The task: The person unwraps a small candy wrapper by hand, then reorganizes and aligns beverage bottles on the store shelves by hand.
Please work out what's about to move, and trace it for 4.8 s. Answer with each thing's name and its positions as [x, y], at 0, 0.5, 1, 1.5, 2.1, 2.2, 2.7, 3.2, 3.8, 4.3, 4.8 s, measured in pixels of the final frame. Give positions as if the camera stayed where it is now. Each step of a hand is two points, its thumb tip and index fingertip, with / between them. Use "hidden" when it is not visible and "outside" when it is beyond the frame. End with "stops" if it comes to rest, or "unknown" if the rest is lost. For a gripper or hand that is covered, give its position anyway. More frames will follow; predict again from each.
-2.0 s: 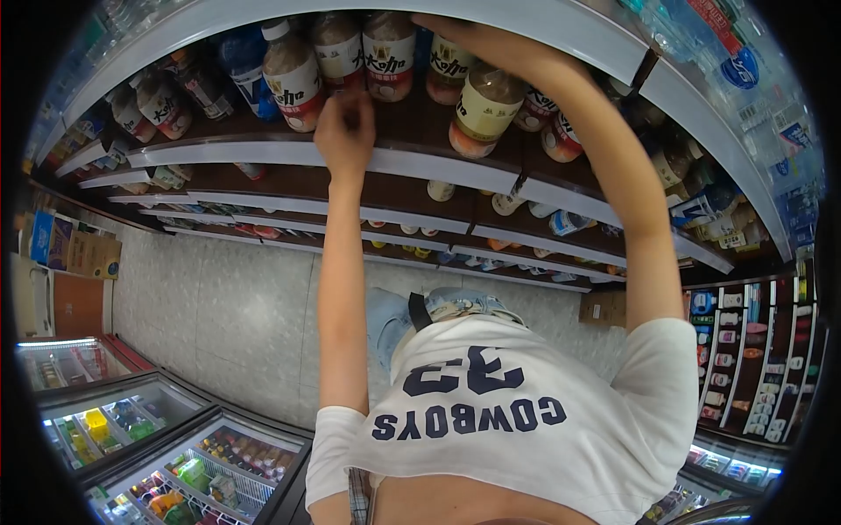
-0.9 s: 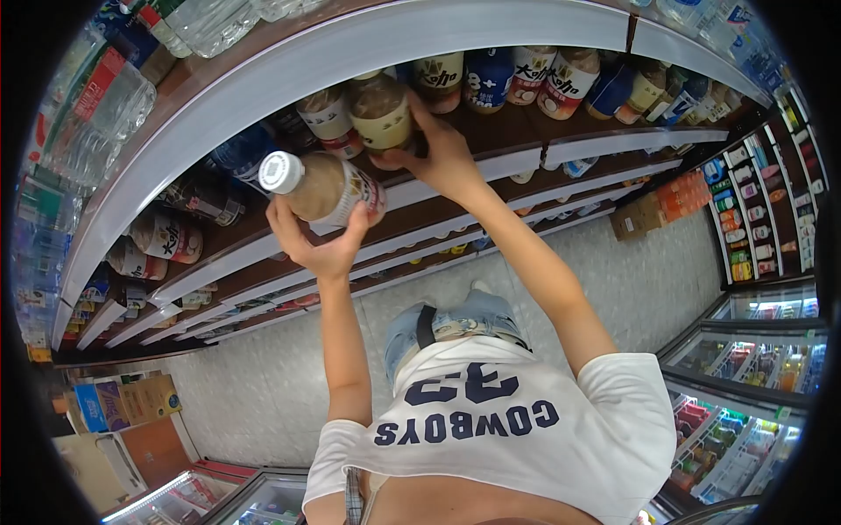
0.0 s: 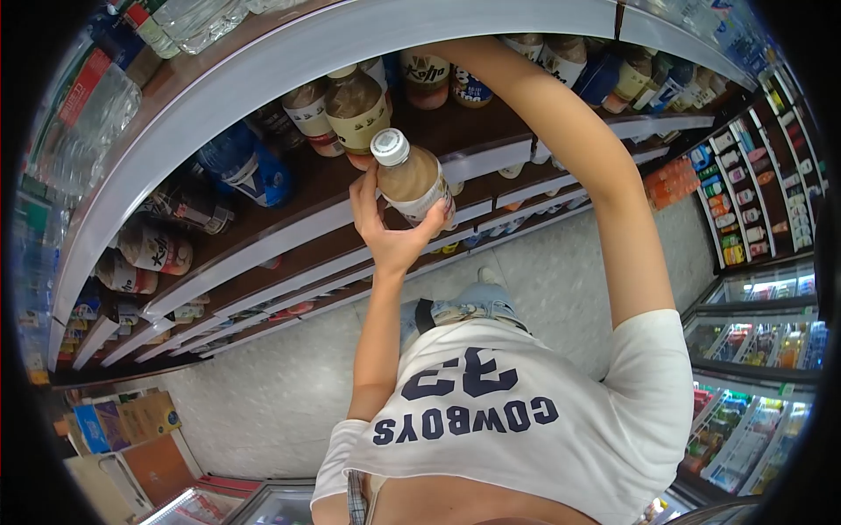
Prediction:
coffee bottle with white and red label: [414, 181] [405, 166] [396, 156] [391, 152] [391, 165] [380, 172] [360, 185] [350, 195] [343, 226] [309, 243] [312, 241]
coffee bottle with pale yellow label: [359, 114] [359, 114] [359, 114] [359, 114] [359, 114] [359, 114] [359, 114] [374, 93] [367, 83] stops
coffee bottle with pale yellow label: [426, 79] [426, 79] [426, 79] [450, 87] [454, 93] stops
left hand: [441, 203]/[376, 161] [427, 172]/[355, 158] [415, 164]/[345, 144] [417, 166]/[346, 138] [414, 174]/[344, 151] [408, 180]/[335, 158] [390, 187]/[314, 176] [377, 201]/[303, 185] [372, 231]/[302, 202] [343, 244]/[278, 223] [356, 245]/[288, 219]
right hand: [398, 38]/[403, 11] [386, 32]/[386, 6] [406, 41]/[401, 8] [407, 55]/[402, 19] [356, 61]/[350, 25] [355, 64]/[348, 28] [338, 97]/[324, 37] [374, 118]/[396, 70] [362, 124]/[401, 87] [389, 107]/[417, 91] [450, 27]/[460, 6]

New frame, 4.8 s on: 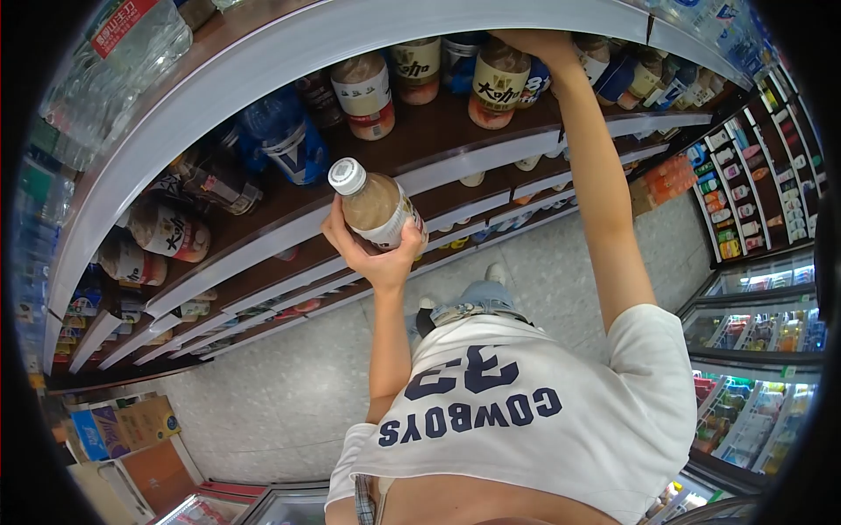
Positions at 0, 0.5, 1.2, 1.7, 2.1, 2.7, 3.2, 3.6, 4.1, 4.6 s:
coffee bottle with white and red label: [377, 210] [433, 188] [453, 79] [457, 83] [445, 76] stops
coffee bottle with pale yellow label: [498, 84] [509, 80] [601, 127] [607, 186] [623, 174] [625, 183] [633, 197] [629, 193] [628, 201] [612, 202]
dark blue drink bottle: [534, 83] [534, 83] [534, 83] [534, 83] [538, 67] [516, 98] [520, 104] stops
dark blue drink bottle: hidden hidden hidden hidden hidden hidden [526, 55] [523, 78] stops
left hand: [408, 222]/[338, 193] [465, 199]/[395, 169] [479, 90]/[429, 55] [474, 90]/[456, 75] [560, 71]/[535, 32] [526, 36]/[518, 19] [491, 34]/[478, 10] [494, 39]/[470, 20] [491, 20]/outside [496, 13]/outside
right hand: [494, 21]/[502, 3] [491, 63]/[520, 32] [620, 133]/[616, 108] [613, 171]/[604, 164] [627, 162]/[617, 155] [627, 172]/[614, 166] [638, 183]/[626, 178] [631, 179]/[620, 174] [636, 182]/[624, 177] [614, 182]/[604, 180]

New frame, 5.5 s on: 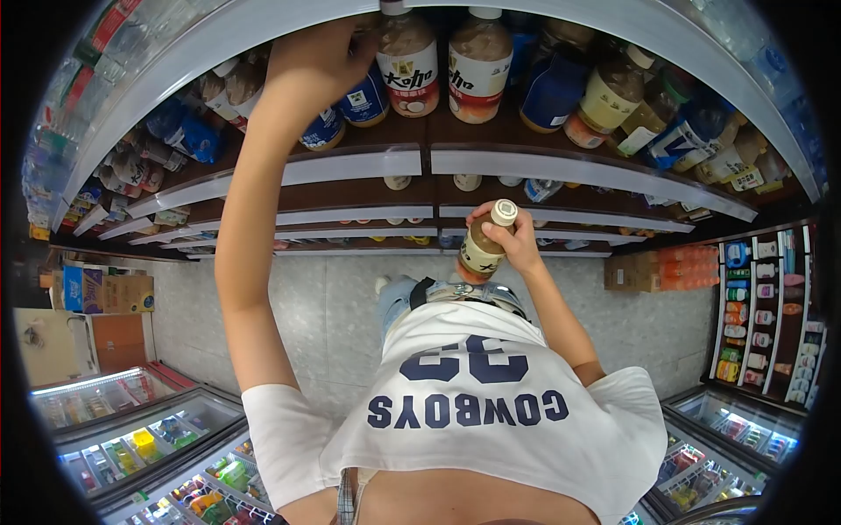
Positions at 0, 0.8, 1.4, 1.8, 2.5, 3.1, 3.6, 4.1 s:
coffee bottle with pale yellow label: [485, 244] [505, 252] [468, 248] [438, 212] [352, 74] [366, 67] stops
dark blue drink bottle: [322, 127] [322, 127] [322, 127] [322, 127] [297, 105] [301, 93] [452, 135] [607, 178]
dark blue drink bottle: [364, 96] [391, 78] [414, 65] stops
coffee bottle with white and red label: [409, 66] [395, 53] [354, 54] hidden hidden hidden hidden hidden
left hand: [366, 44]/outside [407, 61]/[394, 30] [420, 95]/[382, 64] [365, 120]/[334, 105] [305, 139]/[272, 121] [309, 147]/[296, 118] [373, 114]/[373, 101] [512, 85]/[460, 29]
right hand: [483, 227]/[477, 218] [510, 233]/[502, 224] [467, 233]/[459, 222] [450, 218]/[443, 173] [339, 41]/[353, 18] [280, 119]/[314, 68] [418, 146]/[486, 118] [610, 187]/[635, 134]

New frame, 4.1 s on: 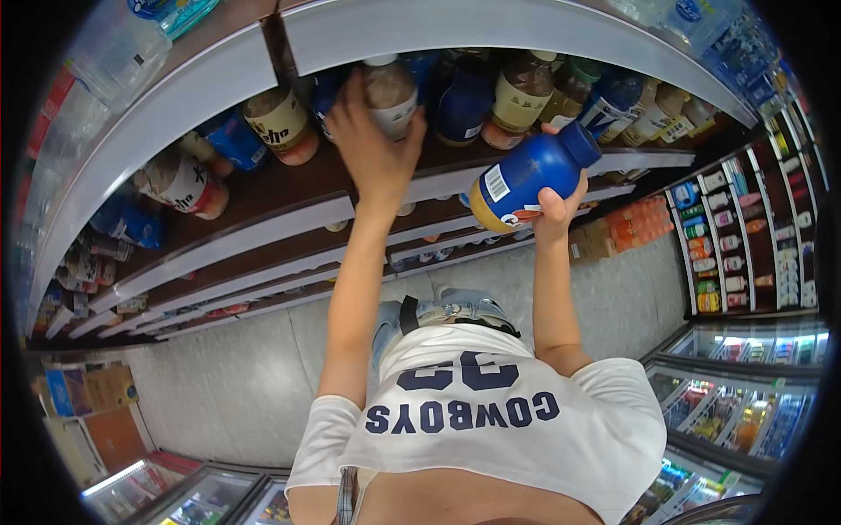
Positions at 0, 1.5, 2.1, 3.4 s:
dark blue drink bottle: [531, 179] [591, 194] [596, 208] [561, 215]
coffee bottle with white and red label: [392, 98] [415, 117] stops
bright blue sports drink bottle: [420, 68] [403, 109] [427, 110] [427, 110]
left hand: [421, 112]/[360, 71] [397, 63]/[346, 34] [478, 24]/outside [479, 74]/[494, 48]
right hand: [535, 188]/[550, 128] [603, 203]/[592, 148] [608, 222]/[592, 167] [568, 230]/[555, 178]

